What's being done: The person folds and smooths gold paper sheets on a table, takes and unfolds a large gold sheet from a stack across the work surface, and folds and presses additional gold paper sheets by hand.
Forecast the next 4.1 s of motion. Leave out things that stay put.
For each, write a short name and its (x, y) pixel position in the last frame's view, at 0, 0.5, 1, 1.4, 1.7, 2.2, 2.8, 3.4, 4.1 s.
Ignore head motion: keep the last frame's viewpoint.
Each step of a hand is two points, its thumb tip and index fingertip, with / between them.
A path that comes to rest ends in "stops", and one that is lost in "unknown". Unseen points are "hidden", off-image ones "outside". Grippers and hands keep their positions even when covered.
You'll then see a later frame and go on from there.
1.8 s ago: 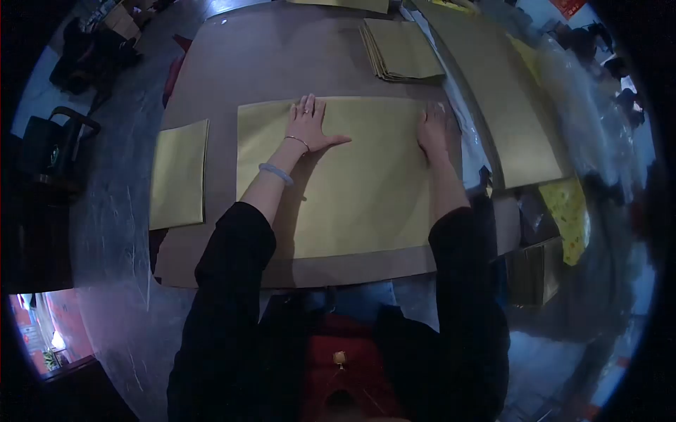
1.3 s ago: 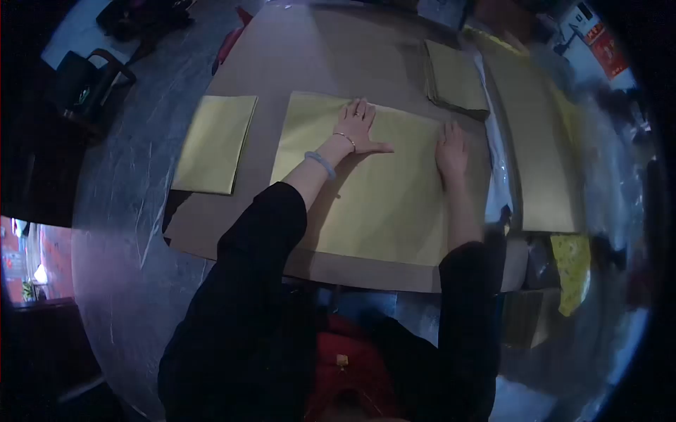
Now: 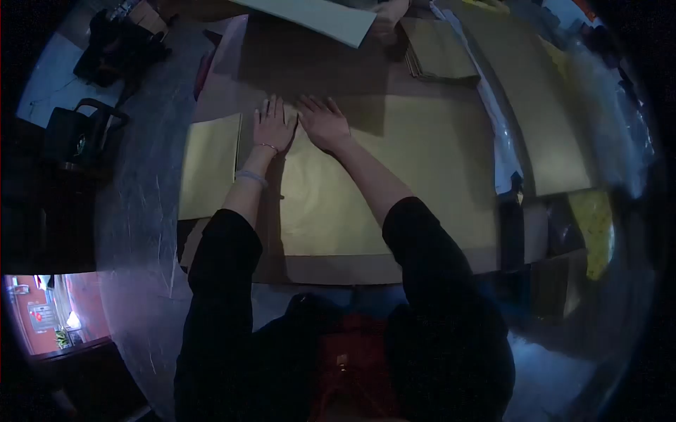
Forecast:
large gold paper sheet: (380, 174) (380, 174) (380, 174) (379, 174) (384, 167) (440, 195) (425, 275) (411, 230) (406, 217)
left hand: (295, 115)/(277, 96) (293, 115)/(273, 97) (290, 107)/(278, 99) (285, 105)/(278, 96) (257, 99)/(260, 97) outside (534, 299)/(570, 175) (394, 146)/(406, 107) (377, 149)/(373, 113)
right hand: (303, 118)/(300, 103) (457, 110)/(463, 96) (463, 105)/(468, 96) (465, 105)/(470, 94) (508, 104)/(504, 104) unknown

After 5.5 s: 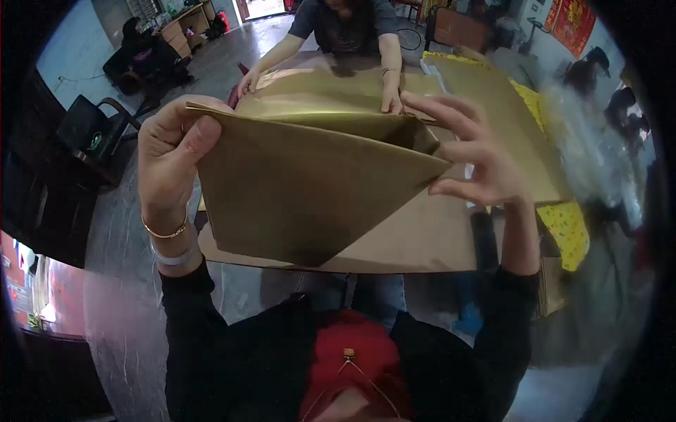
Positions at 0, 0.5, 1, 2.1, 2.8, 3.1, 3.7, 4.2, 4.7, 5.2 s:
large gold paper sheet: (312, 185) (308, 177) (323, 172) (360, 204) stops
left hand: (206, 126)/(220, 111) (172, 113)/(186, 95) (202, 98)/(214, 87) (302, 253)/(305, 250) (296, 250)/(308, 242) (298, 249)/(308, 240) stops
right hand: (432, 193)/(441, 167) (435, 193)/(436, 178) (441, 142)/(437, 130) (407, 276)/(398, 270) (403, 279)/(399, 272) (407, 276)/(393, 270) (404, 277)/(393, 270) (391, 280)/(383, 267) (326, 270)/(327, 243) (375, 269)/(378, 245)

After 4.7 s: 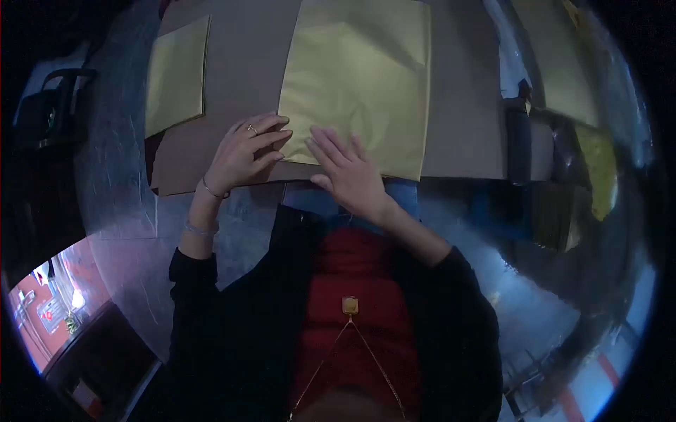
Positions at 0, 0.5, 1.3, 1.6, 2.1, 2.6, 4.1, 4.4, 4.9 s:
left hand: (280, 157)/(287, 134) (278, 156)/(287, 136) (330, 172)/(335, 155) (328, 170)/(335, 157) (328, 168)/(334, 156) (328, 169)/(334, 156) (328, 169)/(333, 156) (331, 173)/(333, 155) (332, 179)/(335, 157)
right hand: (314, 179)/(311, 140) (382, 171)/(386, 137) (383, 170)/(385, 136) (334, 188)/(339, 179) (349, 184)/(354, 183) (345, 181)/(343, 190) (486, 183)/(487, 195) (351, 182)/(340, 149) (377, 126)/(371, 93)

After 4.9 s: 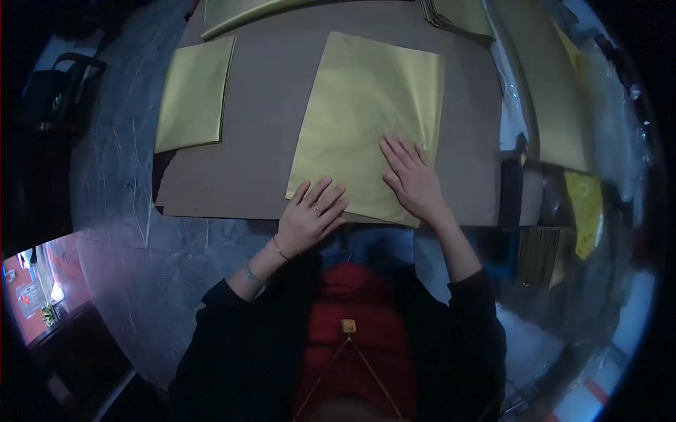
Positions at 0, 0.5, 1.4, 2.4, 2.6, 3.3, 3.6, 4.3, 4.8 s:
left hand: (340, 221)/(344, 201) (342, 220)/(345, 201) (339, 219)/(344, 201) (348, 224)/(346, 203) (347, 225)/(354, 201) (347, 224)/(359, 202) (348, 225)/(359, 203) (349, 227)/(357, 202) (369, 235)/(382, 221)
right hand: (386, 175)/(384, 143) (408, 133)/(413, 106) (432, 81)/(438, 63) (340, 64)/(329, 47) (345, 48)/(339, 28) (357, 156)/(337, 133) (355, 169)/(335, 147) (396, 93)/(392, 66) (378, 230)/(366, 196)

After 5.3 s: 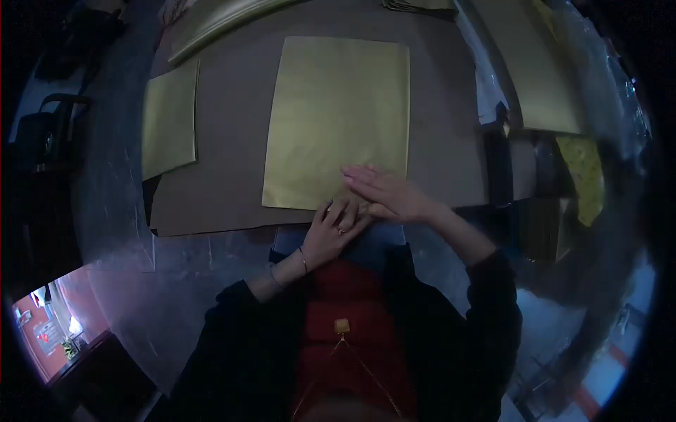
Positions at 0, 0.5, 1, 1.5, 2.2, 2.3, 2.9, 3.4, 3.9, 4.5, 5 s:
large gold paper sheet: (340, 120) (340, 120) (340, 120) (337, 120) (340, 135) (341, 135) (353, 130) (346, 135) stops
left hand: (351, 229)/(373, 214) (349, 226)/(375, 214) (370, 226)/(379, 199) (382, 219)/(388, 202) (340, 197)/(354, 163) (316, 143)/(323, 108) (289, 165)/(296, 166) (291, 150)/(284, 153) (289, 147)/(277, 141) (346, 131)/(341, 94) (397, 110)/(397, 84)
right hand: (365, 212)/(344, 177) (382, 72)/(375, 47) (409, 116)/(395, 83) (404, 212)/(391, 165) (406, 178)/(392, 151) (404, 178)/(387, 153) (424, 143)/(422, 151) (412, 122)/(422, 133) (407, 115)/(420, 131) stops

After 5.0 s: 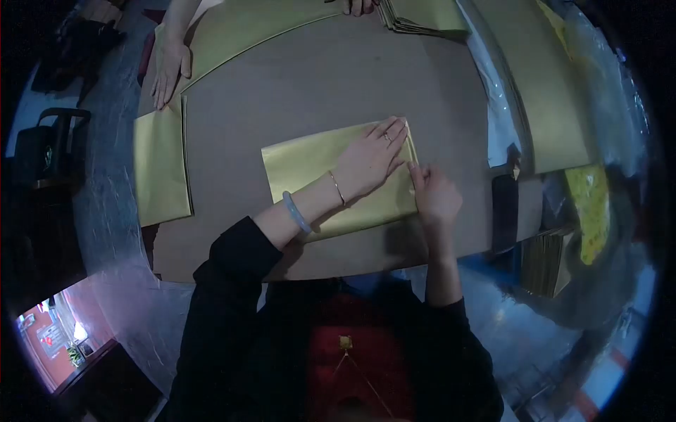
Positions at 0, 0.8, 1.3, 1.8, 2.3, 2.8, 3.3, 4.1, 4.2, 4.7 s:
large gold paper sheet: (342, 177) (343, 179) (346, 179) (347, 174) (351, 179) (348, 187) (352, 177) (355, 184) (360, 191) (378, 230)
left hand: (402, 161)/(403, 129) (400, 160)/(407, 129) (399, 160)/(405, 130) (405, 128)/(402, 114) (408, 133)/(399, 120) (420, 146)/(405, 133) (406, 138)/(396, 122) (423, 141)/(405, 128) (438, 151)/(417, 138) (421, 209)/(425, 186)
right hand: (412, 165)/(423, 179) (424, 188)/(434, 174) (424, 208)/(429, 189) (428, 205)/(437, 199) (426, 208)/(437, 201) (426, 209)/(428, 205) (424, 215)/(432, 209) (427, 217)/(434, 212) (432, 218)/(435, 214) (479, 267)/(492, 254)

